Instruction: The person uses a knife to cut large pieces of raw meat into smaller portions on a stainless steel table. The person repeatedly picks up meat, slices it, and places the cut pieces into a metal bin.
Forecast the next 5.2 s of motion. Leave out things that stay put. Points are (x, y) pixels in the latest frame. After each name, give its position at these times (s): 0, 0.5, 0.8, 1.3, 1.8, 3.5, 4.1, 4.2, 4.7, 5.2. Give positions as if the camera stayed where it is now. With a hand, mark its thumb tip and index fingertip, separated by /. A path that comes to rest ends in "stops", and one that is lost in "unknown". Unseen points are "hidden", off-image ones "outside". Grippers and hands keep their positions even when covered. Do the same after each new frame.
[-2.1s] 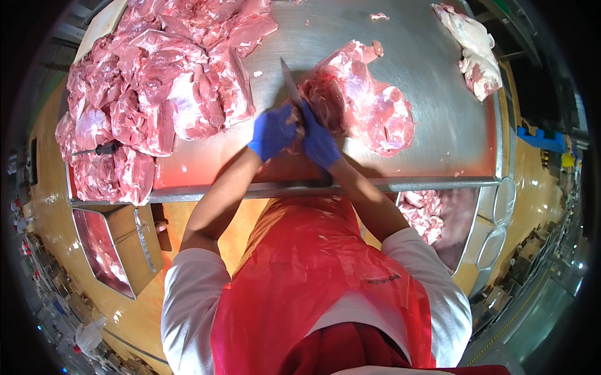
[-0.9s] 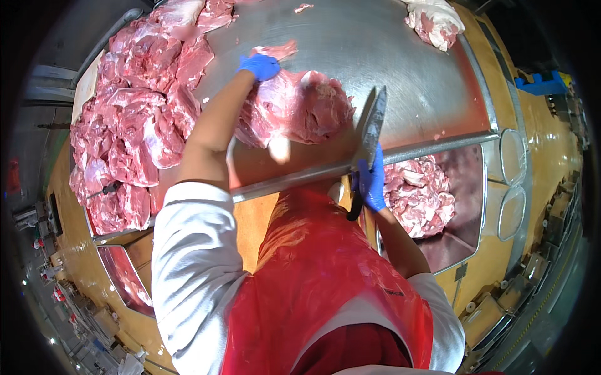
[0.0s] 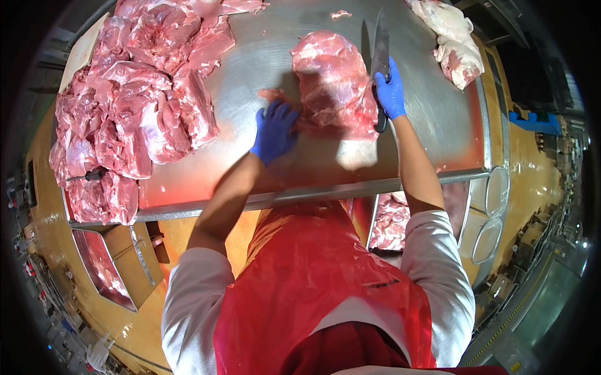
large black-handled knife: (380, 67) (303, 112) (306, 128) (328, 161) (307, 159) (366, 140) (304, 122) (294, 130) (112, 59) (316, 116)
rounded lean cut of raw meat: (333, 86) (328, 84) (328, 84) (328, 84) (328, 84) (317, 149) (264, 164) (252, 179) (100, 102) (94, 106)
small strip of raw meat: (280, 101) (276, 118) (278, 122) (268, 113) (267, 106) hidden hidden hidden hidden hidden
left hand: (293, 134)/(292, 112) (283, 138)/(287, 126) (289, 137)/(290, 127) (273, 128)/(272, 123) (270, 116)/(269, 109) (292, 124)/(297, 112) (238, 152)/(242, 135) (222, 174)/(230, 155) (74, 116)/(63, 116) (92, 130)/(82, 140)
right hand: (369, 72)/(380, 55) (319, 149)/(318, 120) (317, 155)/(315, 129) (333, 175)/(333, 144) (308, 167)/(310, 139) (362, 149)/(357, 151) (306, 130)/(295, 134) (299, 137)/(289, 138) (106, 60)/(108, 61) (314, 122)/(312, 123)

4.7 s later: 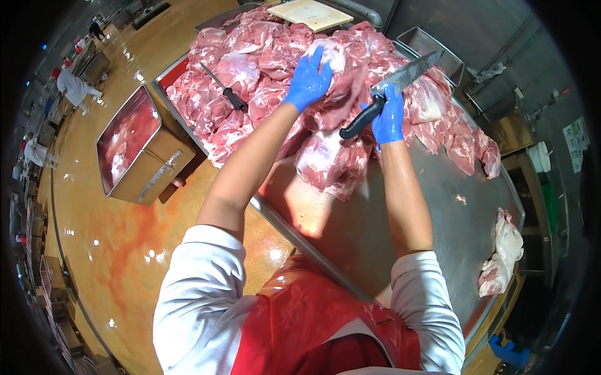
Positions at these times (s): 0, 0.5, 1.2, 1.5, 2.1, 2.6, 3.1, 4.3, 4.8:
large black-handled knife: (390, 90) (408, 256) (429, 337) (423, 342) (443, 330) (429, 321) (430, 302) (441, 301) (458, 259)
rounded lean cut of raw meat: (336, 82) (323, 76) stops
large meat slab with white fat on one side: (501, 253) (501, 253) (504, 269) (498, 263) (478, 271) (430, 275) (424, 264) (419, 256) (417, 242)
left hand: (330, 66)/(319, 48) (298, 79)/(282, 70) (487, 285)/(499, 277) (500, 278)/(506, 270) (462, 269)/(469, 267) (384, 289)/(400, 273) (423, 271)/(425, 263) (387, 223)/(382, 199) (405, 216)/(401, 191)
right hand: (389, 85)/(384, 85) (405, 258)/(401, 257) (426, 335)/(424, 333) (419, 340)/(417, 338) (444, 328)/(439, 326) (430, 319)/(426, 318) (428, 299)/(424, 296) (452, 298)/(448, 295) (457, 257)/(457, 255)

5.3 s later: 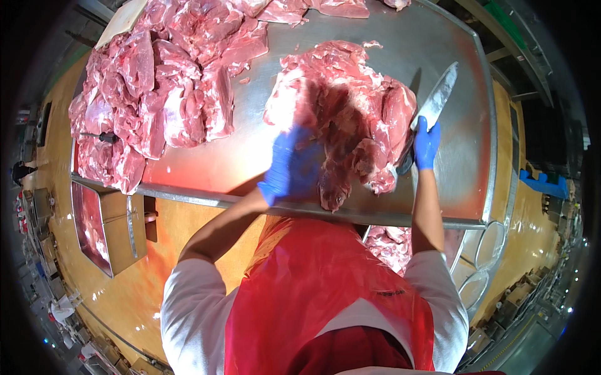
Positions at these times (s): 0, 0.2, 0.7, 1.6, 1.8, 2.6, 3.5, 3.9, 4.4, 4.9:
large black-handled knife: (425, 118) (388, 130) (367, 126) (371, 124) (365, 119) (354, 107) (313, 75) (326, 105) (361, 115) (338, 150)
thin fatty meat trimming: hidden hidden hidden hidden hidden hidden hidden hidden (275, 119) (276, 131)
left hand: (313, 158)/(313, 135) (295, 89)/(284, 74) (268, 154)/(259, 150) (272, 111)/(264, 106) (312, 91)/(302, 77) (324, 154)/(326, 133) (295, 90)/(289, 91) (288, 92)/(281, 92) (282, 112)/(273, 103) (256, 116)/(258, 115)
right hand: (422, 116)/(422, 119) (380, 131)/(380, 132) (364, 127)/(364, 131) (367, 124)/(367, 130) (360, 128)/(361, 130) (352, 113)/(351, 112) (306, 71)/(301, 56) (331, 114)/(315, 94) (372, 134)/(360, 101) (335, 154)/(318, 130)

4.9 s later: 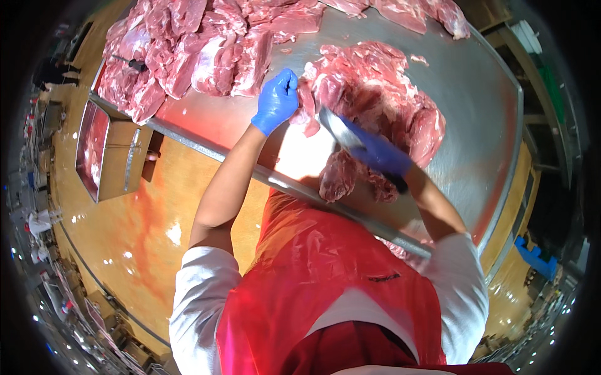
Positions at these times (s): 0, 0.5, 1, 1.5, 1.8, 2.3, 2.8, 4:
large black-handled knife: (355, 142) (348, 156) (341, 142) (348, 140) (336, 132) (358, 140) (328, 98) (328, 125)
thin fatty meat trimming: (302, 105) (258, 110) stops
left hand: (288, 84)/(290, 84) (226, 98)/(226, 99) (295, 118)/(291, 117) (304, 115)/(308, 118) (308, 116)/(316, 119) (302, 110)/(298, 112) (307, 117)/(304, 120) (321, 76)/(326, 69)
right hand: (350, 146)/(342, 117) (364, 176)/(356, 150) (346, 166)/(354, 137) (344, 156)/(359, 131) (340, 156)/(350, 131) (360, 162)/(367, 139) (339, 132)/(344, 108) (317, 140)/(343, 123)

